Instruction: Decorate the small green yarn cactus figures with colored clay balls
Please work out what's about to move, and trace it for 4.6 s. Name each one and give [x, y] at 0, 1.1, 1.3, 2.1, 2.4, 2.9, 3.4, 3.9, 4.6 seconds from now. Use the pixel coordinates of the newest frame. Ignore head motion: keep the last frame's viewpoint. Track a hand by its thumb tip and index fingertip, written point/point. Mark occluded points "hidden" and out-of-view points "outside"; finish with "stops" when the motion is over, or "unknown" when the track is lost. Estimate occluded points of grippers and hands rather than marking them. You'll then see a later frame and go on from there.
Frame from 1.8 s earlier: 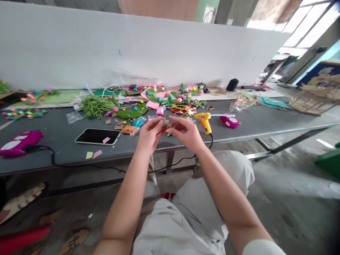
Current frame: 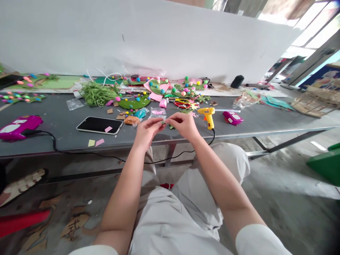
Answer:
right hand: [166, 120]/[168, 122] [171, 122]/[169, 122] [169, 123]/[169, 126] [176, 117]/[174, 119] [172, 121]/[176, 122] [175, 116]/[175, 119] [174, 118]/[173, 122] [173, 119]/[174, 122] [175, 117]/[175, 123]

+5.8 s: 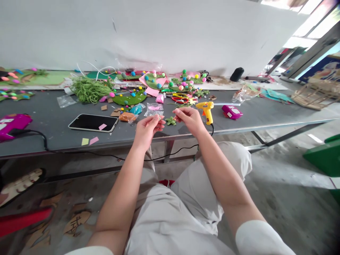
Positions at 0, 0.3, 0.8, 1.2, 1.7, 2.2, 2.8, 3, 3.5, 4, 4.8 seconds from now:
left hand: [159, 114]/[163, 118] [160, 116]/[162, 116] [160, 117]/[162, 116] [167, 120]/[166, 122] [166, 119]/[166, 125] [166, 119]/[165, 121] [165, 119]/[164, 120] [165, 119]/[164, 120] [166, 121]/[165, 119] [162, 118]/[161, 118] [163, 119]/[166, 113]
right hand: [176, 110]/[174, 114] [180, 106]/[177, 111] [179, 111]/[176, 111] [166, 126]/[165, 121] [167, 123]/[166, 124] [169, 118]/[169, 118] [171, 115]/[169, 116] [168, 119]/[169, 120] [174, 112]/[173, 114] [176, 110]/[175, 116] [174, 115]/[174, 121]

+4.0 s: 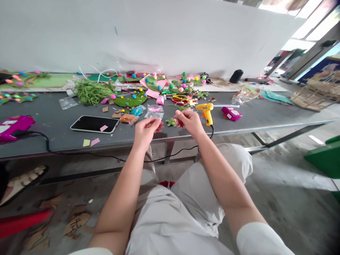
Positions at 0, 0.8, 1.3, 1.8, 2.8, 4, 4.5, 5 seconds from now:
yellow hot glue gun: [206, 110] [206, 110] [206, 110] [205, 110] [194, 117] [188, 118] [188, 119] [196, 117]
left hand: [162, 120]/[161, 120] [163, 120]/[166, 115] [174, 124]/[174, 121] [168, 119]/[169, 123] [168, 120]/[169, 123] [167, 121]/[168, 121] [167, 122]/[169, 121] [166, 120]/[166, 119]
right hand: [176, 112]/[175, 118] [174, 117]/[174, 122] [172, 121]/[170, 118] [208, 116]/[214, 120] [190, 121]/[193, 130] [183, 124]/[189, 130] [182, 124]/[188, 130] [190, 122]/[196, 129]

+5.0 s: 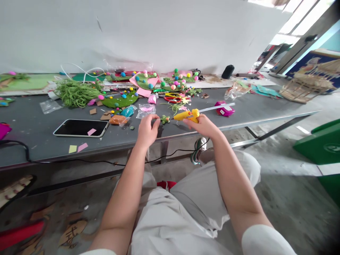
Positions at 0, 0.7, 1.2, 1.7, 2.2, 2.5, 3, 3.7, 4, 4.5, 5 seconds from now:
yellow hot glue gun: [189, 115] [195, 110] [196, 110] [207, 107] [203, 104] stops
small clear bag of pink clay: [147, 109] [147, 109] [147, 109] [147, 109] [147, 109] [147, 109] [150, 109] [156, 96] [155, 96] [163, 103] [167, 106]
left hand: [158, 120]/[159, 119] [165, 121]/[167, 120] [162, 122]/[166, 119] [160, 124]/[165, 120] [155, 123]/[160, 115] [145, 115]/[149, 112] [150, 113]/[151, 106] [154, 96]/[159, 92] [152, 95]/[158, 91] [160, 101]/[167, 99] [163, 102]/[171, 101]
right hand: [183, 121]/[190, 128] [189, 114]/[194, 124] [190, 114]/[194, 124] [199, 108]/[201, 114] [197, 111]/[204, 113] [192, 112]/[194, 119] [164, 104]/[165, 107] [160, 95]/[159, 94] [160, 95]/[157, 94] [168, 104]/[167, 102] [172, 104]/[170, 103]

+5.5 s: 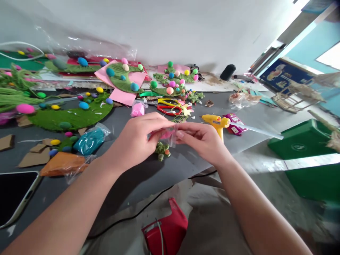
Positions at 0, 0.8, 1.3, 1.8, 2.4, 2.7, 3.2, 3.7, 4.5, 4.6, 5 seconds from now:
small clear bag of pink clay: [168, 135] [164, 125] [160, 122] [160, 123] [159, 121] [163, 123] [163, 122] [159, 120] [162, 122] [163, 122] [164, 128]
left hand: [165, 129]/[181, 128] [164, 129]/[168, 122] [167, 121]/[168, 121] [165, 123]/[163, 121] [168, 122]/[164, 115] [171, 125]/[165, 115] [170, 124]/[165, 115] [167, 121]/[161, 114] [165, 119]/[161, 116] [164, 118]/[160, 116] [168, 124]/[165, 120]
right hand: [177, 134]/[171, 127] [173, 125]/[172, 124] [169, 127]/[171, 123] [171, 119]/[173, 126] [176, 125]/[177, 126] [177, 125]/[181, 125] [170, 125]/[180, 123] [167, 124]/[167, 120] [167, 125]/[166, 125] [169, 121]/[169, 124] [160, 131]/[161, 129]

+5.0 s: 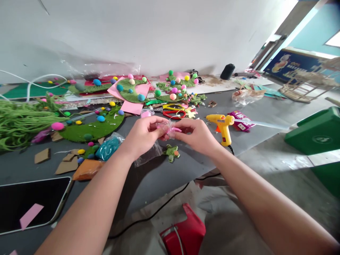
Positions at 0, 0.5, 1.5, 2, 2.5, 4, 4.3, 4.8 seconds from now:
small clear bag of pink clay: [171, 130] [155, 121] [161, 125] [162, 125] [165, 128] [168, 128] [169, 125] [171, 121]
left hand: [175, 126]/[172, 124] [156, 117]/[154, 116] [160, 122]/[160, 120] [162, 123]/[161, 120] [164, 123]/[163, 121] [163, 122]/[163, 118] [162, 121]/[162, 117] [162, 117]/[161, 118]
right hand: [168, 134]/[169, 132] [186, 108]/[186, 124] [174, 128]/[173, 128] [172, 128]/[171, 127] [170, 130]/[169, 129] [171, 133]/[172, 131] [172, 132]/[171, 129] [177, 126]/[178, 127]

